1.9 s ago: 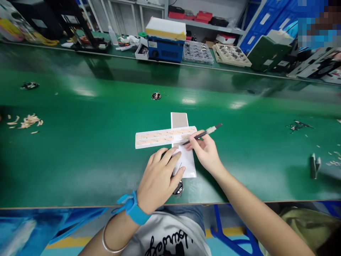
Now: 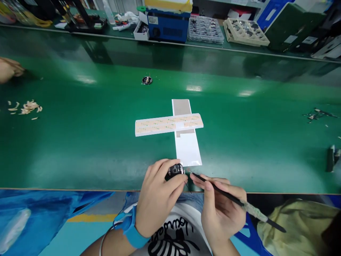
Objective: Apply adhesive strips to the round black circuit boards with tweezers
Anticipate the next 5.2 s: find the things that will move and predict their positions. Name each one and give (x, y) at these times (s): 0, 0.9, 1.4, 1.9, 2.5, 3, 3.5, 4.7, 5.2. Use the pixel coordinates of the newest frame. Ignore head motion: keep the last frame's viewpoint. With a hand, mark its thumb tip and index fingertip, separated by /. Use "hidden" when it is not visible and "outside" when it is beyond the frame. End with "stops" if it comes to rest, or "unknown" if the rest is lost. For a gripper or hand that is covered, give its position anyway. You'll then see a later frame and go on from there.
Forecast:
black tweezers with taped handle: (234, 200) (221, 205) (222, 203) (220, 202) (210, 214) (210, 214) (210, 215) (217, 210) (209, 197)
left hand: (181, 179)/(186, 179) (178, 176)/(181, 178) (175, 173)/(176, 179) (174, 173)/(175, 180) (177, 178)/(181, 179) (177, 176)/(179, 180) (178, 179)/(182, 178) (176, 179)/(184, 173) (181, 181)/(186, 171)
right hand: (204, 185)/(215, 185) (196, 186)/(203, 189) (196, 185)/(203, 186) (195, 185)/(201, 185) (192, 190)/(198, 193) (192, 189)/(196, 194) (191, 189)/(195, 193) (194, 188)/(200, 190) (193, 184)/(198, 187)

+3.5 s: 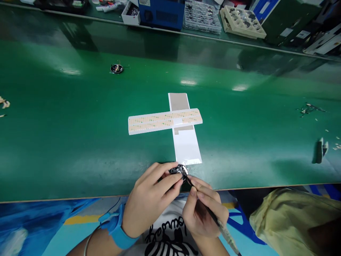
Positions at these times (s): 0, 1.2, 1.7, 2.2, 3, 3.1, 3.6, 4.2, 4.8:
black tweezers with taped handle: (213, 215) (219, 210) (211, 197) (231, 130) (208, 100) (207, 101) (208, 101) (206, 102) (210, 101)
left hand: (177, 180)/(182, 179) (175, 180)/(184, 172) (181, 181)/(186, 171) (177, 174)/(180, 157) (165, 152)/(166, 134) (165, 152)/(166, 134) (165, 152)/(165, 133) stops
right hand: (191, 189)/(197, 194) (194, 187)/(202, 191) (193, 184)/(200, 187) (203, 132)/(208, 130) (193, 105)/(199, 103) (192, 106)/(199, 104) (195, 105)/(199, 104) (191, 108)/(197, 106) (198, 102)/(202, 101)

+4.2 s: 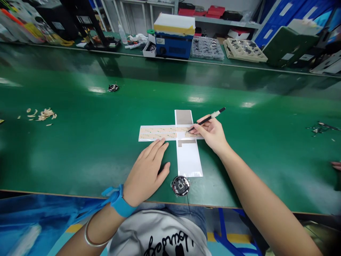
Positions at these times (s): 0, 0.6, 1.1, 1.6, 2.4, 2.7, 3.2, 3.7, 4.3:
black tweezers with taped handle: (207, 119) (210, 118) (226, 185) (223, 191) (224, 192) (224, 192) (224, 193) (224, 194) (224, 196)
left hand: (168, 162)/(170, 144) (168, 161)/(170, 143) (179, 196)/(186, 174) (180, 191)/(180, 174) (183, 192)/(183, 188) (182, 193)/(184, 186) (182, 192)/(182, 181) (180, 192)/(178, 183) (180, 192)/(179, 183)
right hand: (193, 124)/(199, 122) (199, 120)/(204, 118) (203, 184)/(208, 184) (199, 186)/(203, 185) (199, 185)/(203, 184) (198, 186)/(203, 184) (198, 187)/(202, 185) stops

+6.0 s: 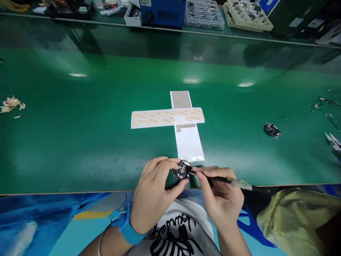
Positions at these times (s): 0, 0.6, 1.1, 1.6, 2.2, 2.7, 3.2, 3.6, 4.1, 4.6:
black tweezers with taped handle: (229, 181) (230, 181) (230, 180) (230, 181) (230, 181) (229, 184) (230, 187) (231, 187) (229, 184) (221, 180)
left hand: (182, 178)/(179, 171) (181, 177)/(178, 171) (181, 177)/(178, 171) (182, 178)/(179, 170) (181, 177)/(178, 171) (181, 178)/(177, 171) (182, 177)/(176, 173) (179, 177)/(175, 172) (183, 176)/(188, 161) (184, 179)/(188, 164)
right hand: (199, 175)/(205, 175) (200, 175)/(206, 174) (200, 175)/(206, 172) (200, 175)/(207, 173) (199, 176)/(205, 175) (199, 177)/(206, 174) (199, 179)/(205, 175) (202, 180)/(208, 174) (197, 180)/(196, 180) (197, 176)/(201, 175)

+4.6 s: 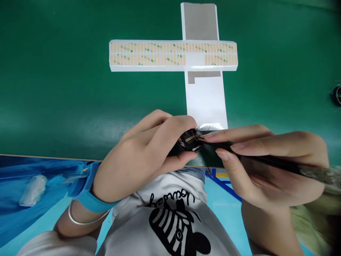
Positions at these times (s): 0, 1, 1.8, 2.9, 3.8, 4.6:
black tweezers with taped handle: (277, 163) (276, 163) (273, 163) (273, 164) (275, 174) (268, 169)
left hand: (192, 152)/(201, 131) (193, 151)/(194, 129) (192, 149)/(192, 128) (192, 150)/(191, 128) (194, 148)/(197, 125) (193, 149)/(195, 125)
right hand: (215, 151)/(229, 150) (214, 152)/(226, 153) (215, 149)/(223, 146) (215, 151)/(222, 154) (213, 157)/(216, 161) (206, 155)/(206, 157)

